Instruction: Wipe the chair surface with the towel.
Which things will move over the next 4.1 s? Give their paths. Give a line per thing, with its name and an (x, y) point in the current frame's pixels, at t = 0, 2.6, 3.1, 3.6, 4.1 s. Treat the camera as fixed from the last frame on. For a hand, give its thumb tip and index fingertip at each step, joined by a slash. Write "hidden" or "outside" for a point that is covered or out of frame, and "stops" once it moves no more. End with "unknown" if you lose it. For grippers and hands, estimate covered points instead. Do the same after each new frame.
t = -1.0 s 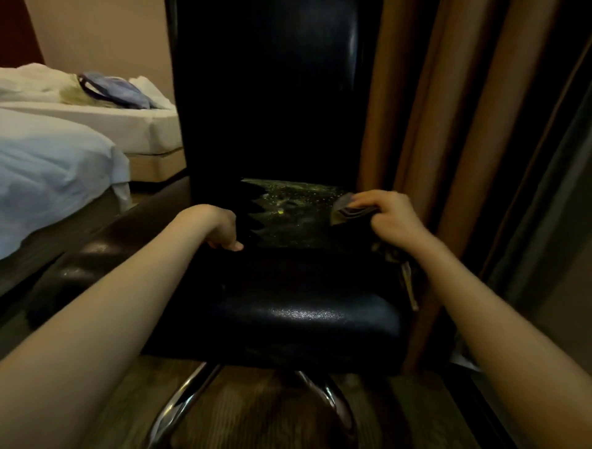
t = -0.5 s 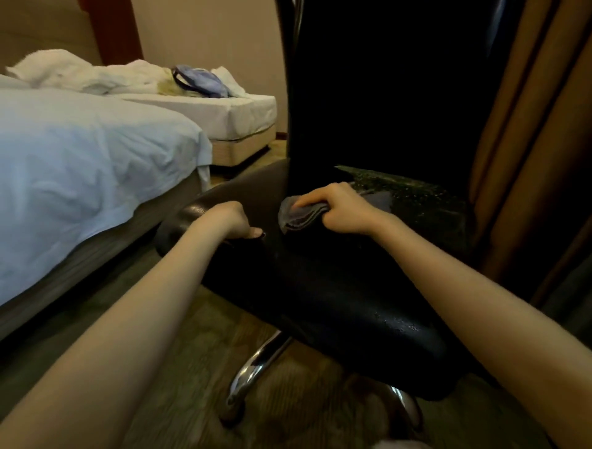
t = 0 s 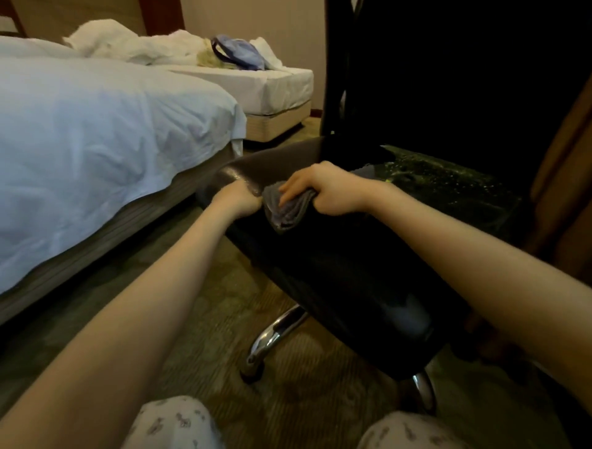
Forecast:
gray towel with white tag: (289, 207) hidden (256, 284) (279, 320) (329, 283)

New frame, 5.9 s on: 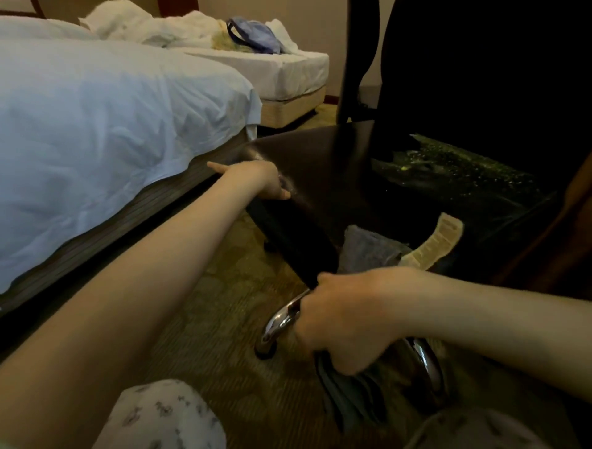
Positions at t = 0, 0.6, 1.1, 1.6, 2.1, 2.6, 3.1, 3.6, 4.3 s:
gray towel with white tag: (356, 370) (409, 279) (422, 205) (401, 209) (378, 180) (422, 140) (398, 138) (351, 136) (414, 157)
black leather swivel chair: (381, 199) (384, 197) (383, 190) (385, 191) (388, 196) (383, 188) (380, 185) (373, 178) (357, 168)
left hand: (290, 193)/(270, 179) (303, 195)/(274, 173) (350, 176)/(339, 163) (366, 178)/(354, 172) (348, 173)/(343, 165) (352, 168)/(341, 152) (334, 157)/(340, 153) (315, 152)/(321, 148) (292, 149)/(305, 142)
right hand: (324, 355)/(337, 354) (411, 242)/(385, 269) (444, 186)/(414, 196) (417, 200)/(386, 196) (390, 184)/(370, 164) (427, 132)/(417, 115) (405, 135)/(404, 119) (358, 135)/(365, 115) (411, 160)/(435, 147)

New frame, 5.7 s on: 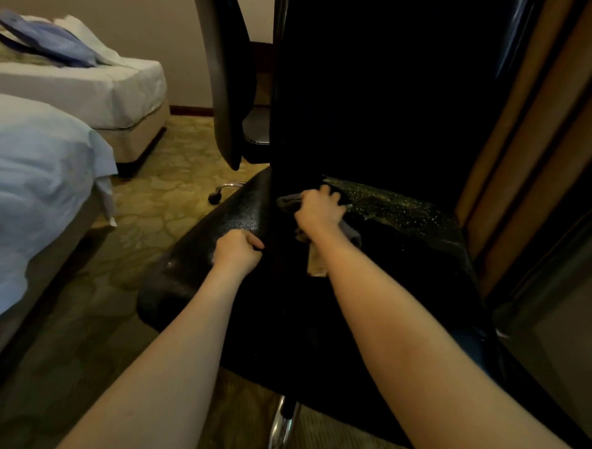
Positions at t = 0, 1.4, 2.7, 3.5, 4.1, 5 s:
gray towel with white tag: (303, 215) (374, 290) (275, 260) (466, 298) (345, 292) (543, 372)
black leather swivel chair: (328, 245) (323, 263) (338, 259) (340, 264) (342, 266) (345, 271)
left hand: (255, 250)/(264, 247) (249, 281)/(250, 272) (240, 285)/(250, 284) (242, 276)/(251, 280) (242, 305)/(258, 283) (245, 317)/(257, 289)
right hand: (298, 210)/(305, 192) (372, 307)/(384, 269) (265, 266)/(263, 241) (463, 306)/(454, 279) (345, 308)/(352, 266) (533, 393)/(541, 352)

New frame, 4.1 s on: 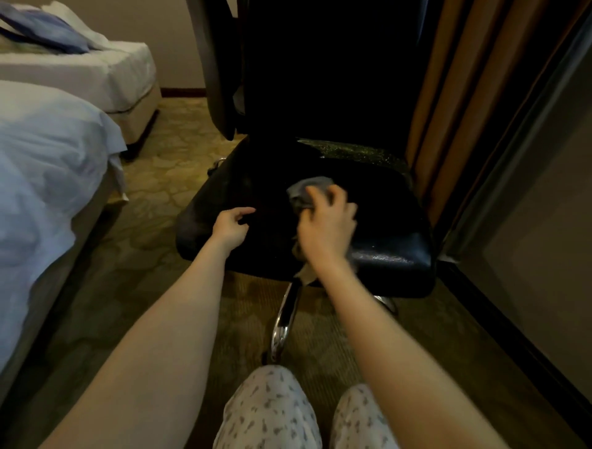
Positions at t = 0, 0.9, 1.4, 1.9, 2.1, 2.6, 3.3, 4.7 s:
gray towel with white tag: (310, 199) (443, 246) (280, 218) (374, 212) (429, 219) (389, 193) (243, 233) (351, 190)
black leather swivel chair: (314, 194) (317, 199) (325, 199) (319, 199) (318, 199) (327, 200) (329, 203) (320, 197)
left hand: (244, 225)/(255, 211) (247, 233)/(254, 215) (247, 234)/(250, 218) (245, 235)/(250, 218) (247, 237)/(254, 220) (232, 231)/(232, 204) (209, 247)/(216, 240) (272, 220)/(264, 215)
right hand: (310, 208)/(314, 182) (435, 258)/(444, 235) (271, 226)/(268, 207) (365, 224)/(365, 203) (423, 228)/(423, 207) (389, 199)/(382, 182) (236, 260)/(223, 236) (348, 183)/(342, 171)

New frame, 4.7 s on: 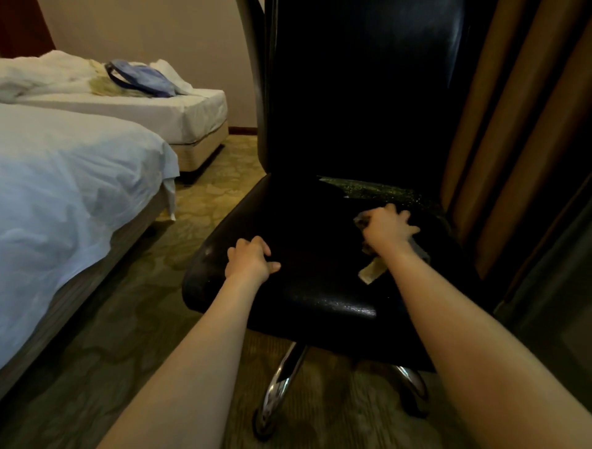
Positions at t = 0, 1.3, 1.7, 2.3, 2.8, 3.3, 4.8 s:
gray towel with white tag: (375, 236) (526, 331) (499, 320) (445, 283) (445, 262) (441, 265) (403, 363)
black leather swivel chair: (333, 241) (351, 247) (347, 247) (345, 240) (340, 239) (345, 230) (365, 242)
left hand: (276, 259)/(268, 252) (323, 283)/(330, 278) (329, 270)/(343, 270) (413, 295)/(401, 279) (399, 298)/(384, 280) (378, 278)/(369, 269) (367, 283)/(373, 280)
right hand: (370, 228)/(366, 215) (531, 310)/(529, 288) (502, 298)/(495, 284) (452, 292)/(439, 267) (450, 267)/(442, 248) (436, 279)/(435, 257) (401, 387)/(395, 361)

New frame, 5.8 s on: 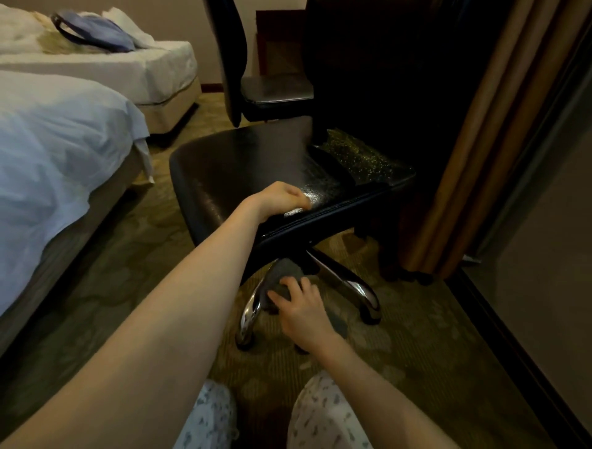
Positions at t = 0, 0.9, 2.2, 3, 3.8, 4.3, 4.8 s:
gray towel with white tag: (282, 282) (364, 199) (375, 190) (409, 203) (339, 127) (338, 135) (364, 162)
left hand: (311, 207)/(310, 211) (342, 199)/(336, 188) (338, 192)/(346, 187) (317, 195)/(326, 191) (311, 155)/(301, 132) (314, 156)/(299, 136) (312, 157)/(299, 138)
right hand: (280, 308)/(272, 289) (354, 216)/(359, 196) (368, 202)/(372, 186) (405, 205)/(416, 191) (342, 113)/(340, 108) (337, 132)/(341, 120) (362, 146)/(365, 142)

